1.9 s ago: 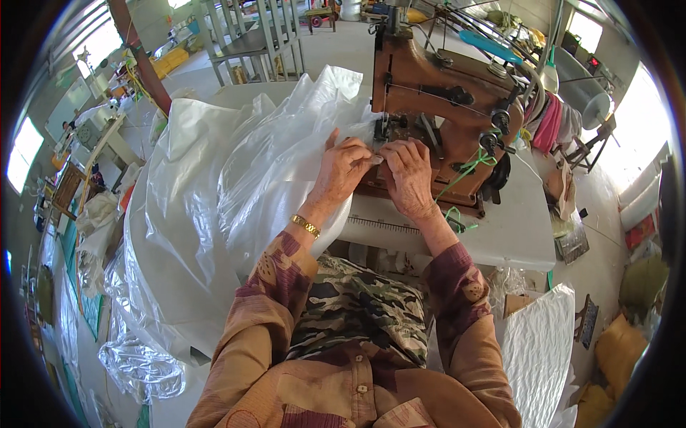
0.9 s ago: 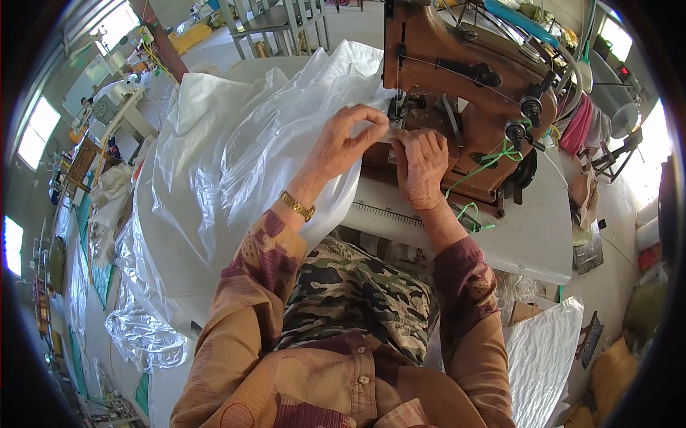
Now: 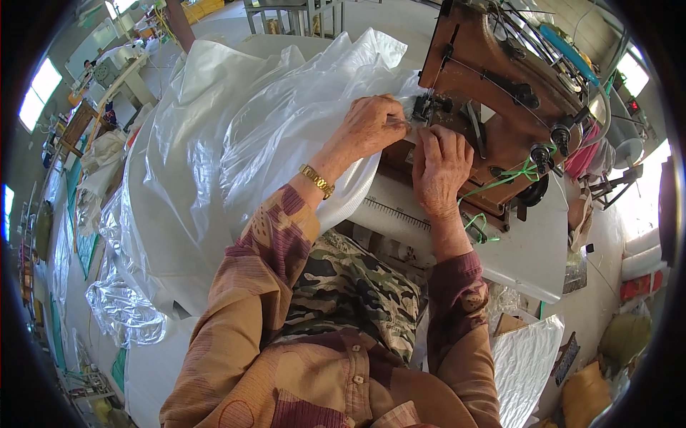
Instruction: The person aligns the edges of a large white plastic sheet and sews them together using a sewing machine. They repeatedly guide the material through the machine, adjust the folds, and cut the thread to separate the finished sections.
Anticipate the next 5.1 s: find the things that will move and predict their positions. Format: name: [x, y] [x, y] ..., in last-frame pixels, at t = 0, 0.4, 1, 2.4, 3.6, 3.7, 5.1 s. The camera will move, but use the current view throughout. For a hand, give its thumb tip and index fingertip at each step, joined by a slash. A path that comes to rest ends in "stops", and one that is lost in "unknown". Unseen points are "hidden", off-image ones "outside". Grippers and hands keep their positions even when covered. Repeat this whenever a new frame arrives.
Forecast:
large white translucent plastic sheet: [257, 144] [261, 142] [268, 137] [267, 144] [233, 151] [233, 151] [227, 181]
left hand: [403, 127]/[395, 122] [395, 137]/[402, 131] [390, 127]/[399, 124] [390, 114]/[405, 107] [337, 125]/[331, 122] [337, 126]/[331, 123] [222, 209]/[215, 212]
right hand: [417, 143]/[421, 130] [411, 147]/[421, 133] [402, 149]/[421, 127] [398, 149]/[425, 123] outside/[468, 1] outside/[467, 1] [367, 226]/[360, 231]

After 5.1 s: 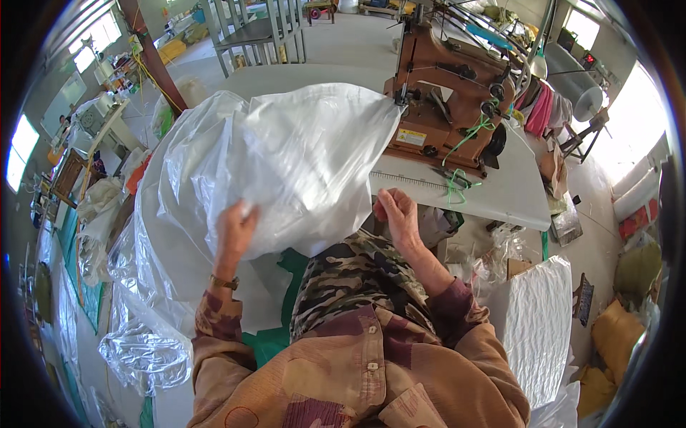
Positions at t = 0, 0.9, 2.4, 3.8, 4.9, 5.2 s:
large white translucent plastic sheet: [257, 182] [260, 179] [264, 191] [263, 211] [271, 208] [273, 198]
left hand: [256, 206]/[248, 212] [180, 160]/[174, 159] [375, 217]/[370, 216] [356, 229]/[365, 201] [396, 237]/[400, 215] [386, 235]/[392, 216]
right hand: [381, 191]/[376, 200] [350, 232]/[339, 232] [351, 259]/[358, 256] [404, 124]/[390, 115] [397, 122]/[397, 113] [395, 130]/[402, 115]

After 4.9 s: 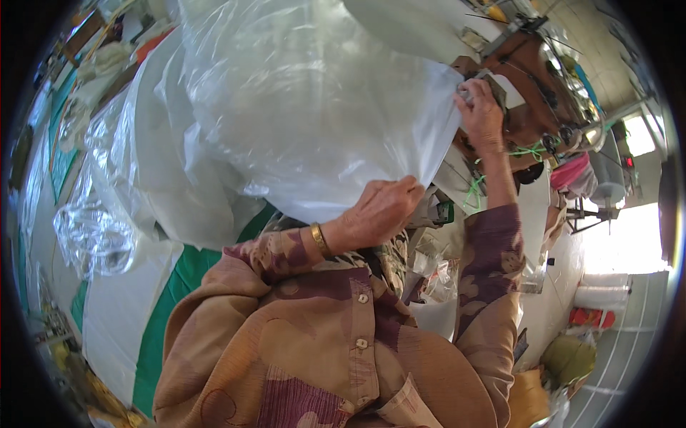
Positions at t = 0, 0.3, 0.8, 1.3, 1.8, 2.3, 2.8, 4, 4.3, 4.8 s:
large white translucent plastic sheet: [284, 118] [296, 105] [286, 88] [294, 86] [325, 80] [344, 61] [309, 64] [292, 82] [310, 101] [314, 85]
left hand: [405, 209]/[421, 189] [395, 201]/[410, 185] [383, 195]/[399, 181] [389, 197]/[404, 184] [406, 160]/[420, 150] [442, 108]/[453, 101] [393, 85]/[397, 71] [344, 74]/[341, 59] [339, 73]/[337, 59] [362, 91]/[364, 80]
right hand: [456, 97]/[461, 90] [451, 104]/[464, 94] [499, 54]/[527, 34] [474, 106]/[501, 91] [444, 146]/[454, 138] [444, 142]/[451, 135] [447, 142]/[449, 139] [310, 190]/[309, 183] [376, 264]/[380, 259] [420, 142]/[424, 131]

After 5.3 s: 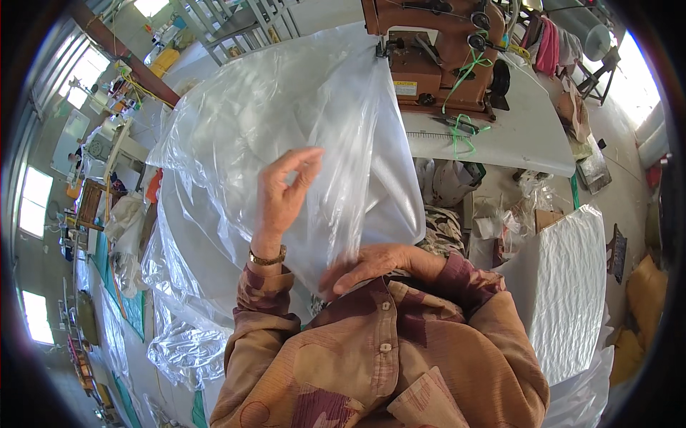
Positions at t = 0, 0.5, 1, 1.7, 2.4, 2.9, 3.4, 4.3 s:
large white translucent plastic sheet: [268, 144] [270, 167] [272, 169] [274, 179] [265, 194] [267, 203] [259, 212] [273, 141]
left hand: [319, 162]/[319, 149] [338, 208]/[328, 197] [321, 207]/[315, 209] [381, 219]/[376, 215] [379, 222]/[379, 215] [373, 222]/[368, 210] [367, 226]/[360, 198] [383, 203]/[390, 189]
right hand: [332, 273]/[321, 268] [369, 211]/[347, 203] [364, 226]/[361, 231] [414, 207]/[422, 198] [375, 262]/[385, 267] [373, 251]/[376, 249] [393, 99]/[388, 109] [384, 99]/[381, 85]

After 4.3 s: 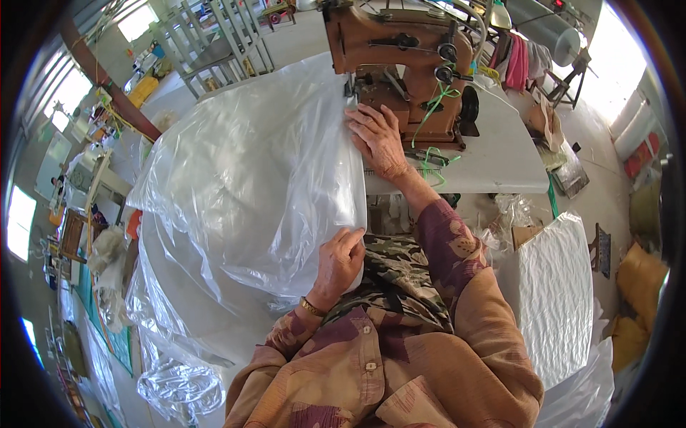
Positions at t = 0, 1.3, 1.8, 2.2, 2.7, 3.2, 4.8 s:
large white translucent plastic sheet: [247, 187] [236, 186] [225, 224] [239, 238] [243, 241] [241, 230] [255, 190]
left hand: [358, 243]/[363, 229] [316, 207]/[298, 189] [283, 268]/[281, 269] [334, 312]/[333, 305] [332, 307]/[327, 307] [330, 313]/[328, 312] [338, 284]/[343, 265]
right hand: [354, 138]/[350, 124] [364, 129]/[355, 109] [333, 241]/[330, 236] [335, 287]/[327, 278] [351, 254]/[347, 248] [302, 243]/[295, 245] [346, 135]/[350, 150]

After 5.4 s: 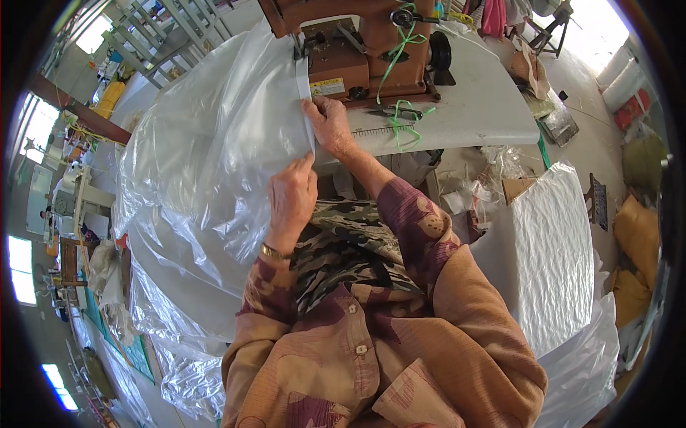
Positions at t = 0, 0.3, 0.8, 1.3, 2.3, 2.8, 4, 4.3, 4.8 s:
large white translucent plastic sheet: [214, 160] [205, 163] [187, 191] [201, 205] [194, 207] [195, 209] [200, 150] [188, 170] [176, 194]
left hand: [308, 169]/[311, 153] [306, 123]/[308, 115] [238, 159]/[233, 151] [237, 161]/[231, 153] [297, 187]/[297, 184] [298, 188]/[288, 169] [297, 105]/[298, 92] [281, 88]/[284, 80] [270, 71]/[270, 76]
right hand: [303, 101]/[307, 114] [304, 95]/[307, 108] [283, 146]/[299, 142] [300, 220]/[300, 233] [295, 232]/[310, 234] [304, 232]/[311, 230] [317, 101]/[321, 109] [390, 111]/[395, 99] [398, 122]/[400, 110]

